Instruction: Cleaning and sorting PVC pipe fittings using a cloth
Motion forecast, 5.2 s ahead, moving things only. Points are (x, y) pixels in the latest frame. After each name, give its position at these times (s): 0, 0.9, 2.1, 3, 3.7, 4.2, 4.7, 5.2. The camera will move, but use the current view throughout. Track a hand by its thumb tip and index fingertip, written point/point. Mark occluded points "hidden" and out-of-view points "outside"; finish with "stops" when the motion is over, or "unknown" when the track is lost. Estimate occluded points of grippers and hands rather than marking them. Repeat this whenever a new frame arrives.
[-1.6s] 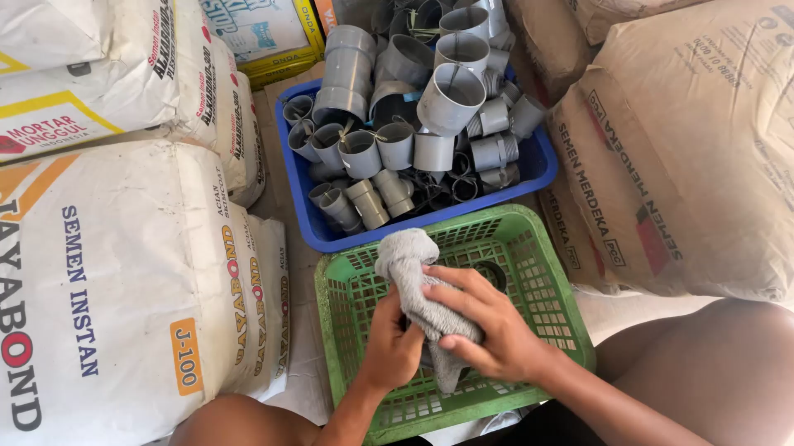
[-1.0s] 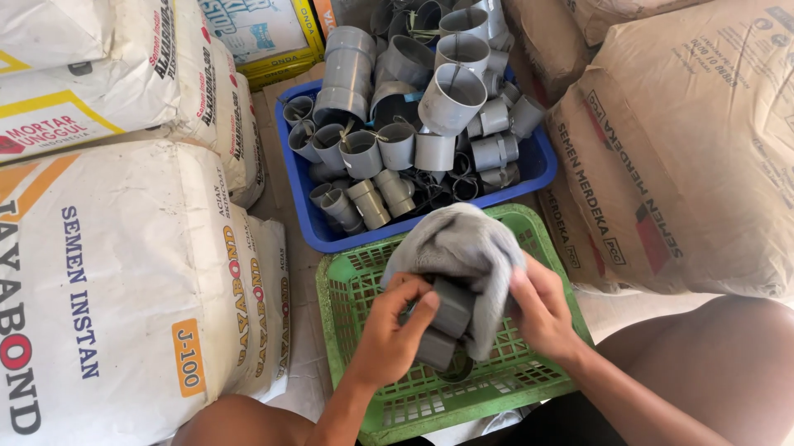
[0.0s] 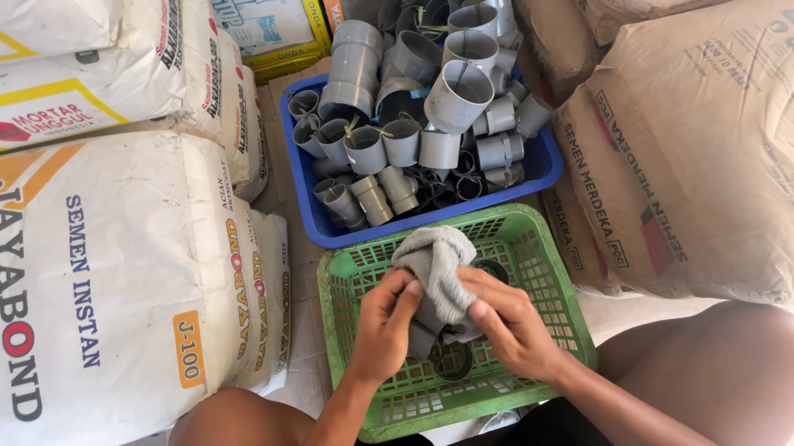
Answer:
grey cloth: (439, 273) (452, 280) (458, 286) (461, 285) (452, 279) (441, 270) (450, 292) (442, 298)
tied bundle of grey PVC fittings: (423, 327) (414, 289) (421, 306) (427, 302) (428, 305) (429, 316) (396, 290) (399, 284)
left hand: (416, 285)/(416, 310) (403, 284)/(404, 311) (395, 285)/(390, 314) (404, 285)/(401, 315) (408, 287)/(409, 314) (423, 285)/(414, 313) (356, 268)/(356, 302) (377, 267)/(387, 291)
right hand: (475, 306)/(444, 288) (437, 342)/(466, 341) (480, 265)/(452, 286) (475, 255)/(445, 267) (471, 275)/(445, 267) (476, 296)/(443, 293) (477, 279)/(445, 289) (447, 352)/(423, 352)

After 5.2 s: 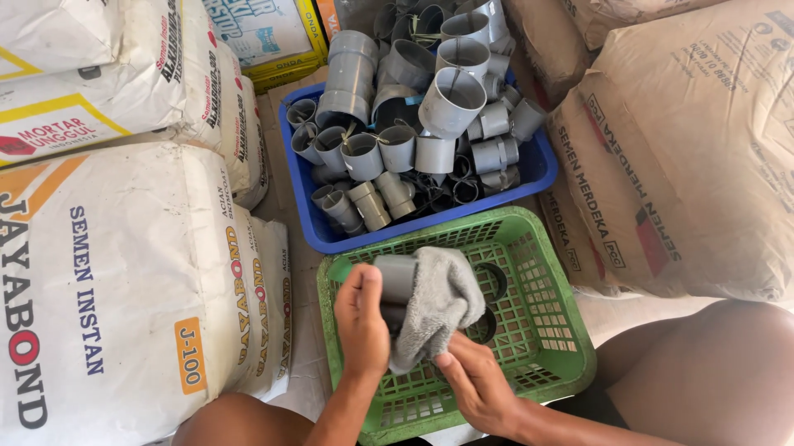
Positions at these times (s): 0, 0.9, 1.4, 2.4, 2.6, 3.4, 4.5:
grey cloth: (438, 301) (447, 291) (454, 301) (448, 279) (436, 283) (452, 351) (439, 274)
tied bundle of grey PVC fittings: (395, 289) (404, 323) (429, 315) (428, 318) (435, 330) (432, 321) (439, 333)
left hand: (373, 272)/(383, 295) (424, 302)/(448, 303) (407, 297)/(399, 328) (422, 291)/(421, 314) (425, 295)/(429, 315) (409, 298)/(403, 331) (432, 313)/(419, 341)
right hand: (443, 354)/(420, 356) (466, 359)/(433, 328) (469, 287)/(443, 273) (488, 312)/(457, 278) (464, 322)/(431, 288) (465, 291)/(442, 308) (462, 261)/(469, 289)

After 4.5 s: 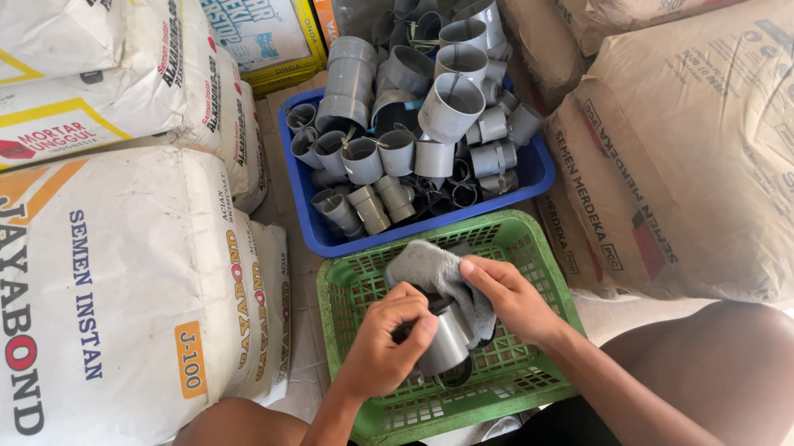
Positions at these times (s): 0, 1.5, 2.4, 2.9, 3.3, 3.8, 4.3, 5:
grey cloth: (440, 279) (488, 307) (414, 293) (404, 252) (434, 256) (437, 271) (406, 249) (433, 278)
tied bundle of grey PVC fittings: (440, 337) (441, 332) (442, 341) (472, 290) (496, 282) (523, 257) (481, 275) (515, 252)
left hand: (433, 317)/(421, 345) (411, 282)/(456, 305) (416, 306)/(426, 332) (399, 288)/(418, 270) (436, 306)/(435, 309) (453, 306)/(458, 307) (410, 286)/(416, 287) (444, 308)/(447, 311)
right hand: (463, 265)/(470, 293) (478, 331)/(452, 245) (483, 356)/(450, 299) (498, 313)/(501, 263) (532, 267)/(523, 232) (591, 223)/(567, 209) (515, 252)/(506, 227) (587, 207)/(541, 200)

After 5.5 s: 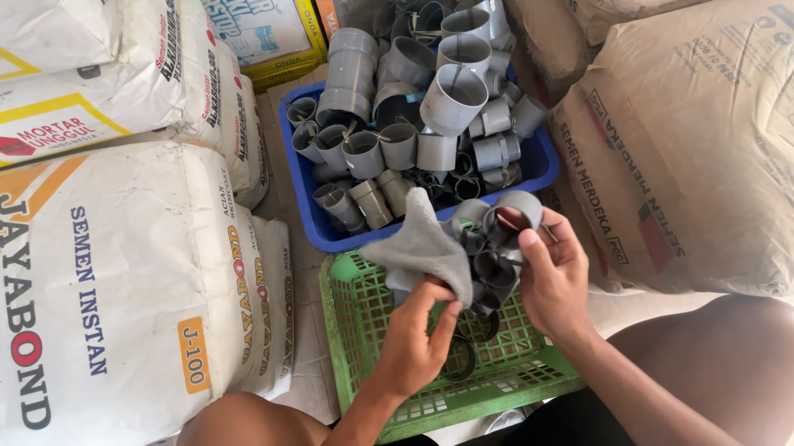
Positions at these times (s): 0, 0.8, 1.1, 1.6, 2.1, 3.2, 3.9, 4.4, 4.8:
grey cloth: (422, 248) (422, 267) (435, 275) (452, 296) (445, 300) (421, 261) (432, 261) (438, 277) (426, 259)
tied bundle of grey PVC fittings: (494, 248) (525, 239) (498, 287) (515, 275) (511, 274) (502, 264) (520, 256) (519, 254) (505, 266)
left hand: (458, 306)/(456, 307) (407, 276)/(417, 269) (433, 294)/(451, 300) (445, 296)/(461, 304) (442, 302)/(464, 281) (447, 298)/(453, 278) (451, 301)/(458, 272) (434, 290)/(439, 262) (438, 293)/(441, 262)
right hand: (526, 233)/(524, 209) (596, 206)/(569, 184) (542, 235)/(499, 226) (574, 219)/(509, 217) (562, 222)/(514, 218) (547, 213)/(528, 212) (589, 203)/(551, 198) (600, 196)/(549, 189) (562, 216)/(527, 223)

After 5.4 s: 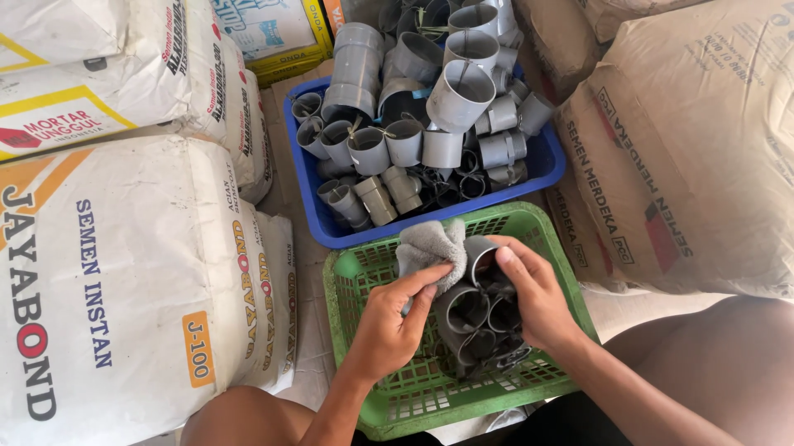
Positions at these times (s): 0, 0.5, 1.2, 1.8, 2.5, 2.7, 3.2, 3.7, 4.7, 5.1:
grey cloth: (432, 251) (437, 258) (430, 242) (442, 269) (460, 259) (458, 283) (460, 314) (441, 271) (387, 259) (441, 248)
tied bundle of grey PVC fittings: (481, 307) (514, 262) (470, 301) (525, 258) (530, 251) (534, 250) (515, 250) (507, 245) (492, 276) (470, 293)
left hand: (436, 289)/(453, 267) (446, 301)/(466, 277) (418, 274)/(428, 254) (434, 295)/(445, 271) (486, 314)/(496, 276) (483, 306)/(467, 263) (447, 293)/(448, 285) (460, 303)/(461, 290) (379, 256)/(368, 232) (480, 343)/(453, 255)
right hand: (499, 252)/(479, 246) (582, 211)/(542, 207) (514, 247)/(480, 243) (599, 206)/(549, 201) (601, 206)/(550, 203) (618, 202)/(568, 194) (572, 264)/(568, 223) (549, 256)/(556, 234) (551, 240)/(520, 219) (493, 279)/(482, 259)

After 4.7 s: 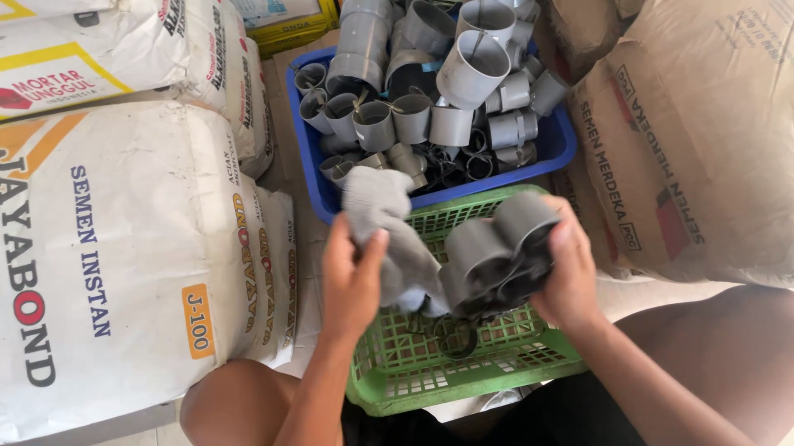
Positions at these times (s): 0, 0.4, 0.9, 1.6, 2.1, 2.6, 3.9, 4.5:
grey cloth: (391, 238) (448, 227) (430, 243) (480, 298) (526, 200) (469, 240) (456, 244) (483, 249)
tied bundle of grey PVC fittings: (499, 258) (477, 274) (458, 299) (456, 327) (436, 279) (403, 265) (408, 278) (411, 268)
left hand: (383, 234)/(372, 209) (486, 324)/(460, 235) (459, 294)/(444, 243) (463, 287)/(465, 256) (421, 275)/(410, 242) (353, 265)/(354, 226) (423, 281)/(394, 246) (360, 246)/(367, 234)
right hand: (562, 222)/(530, 200) (501, 260)/(489, 240) (493, 308)/(461, 235) (462, 311)/(442, 259) (553, 187)/(549, 187) (475, 265)/(452, 263) (480, 304)/(462, 263) (504, 261)/(494, 224)

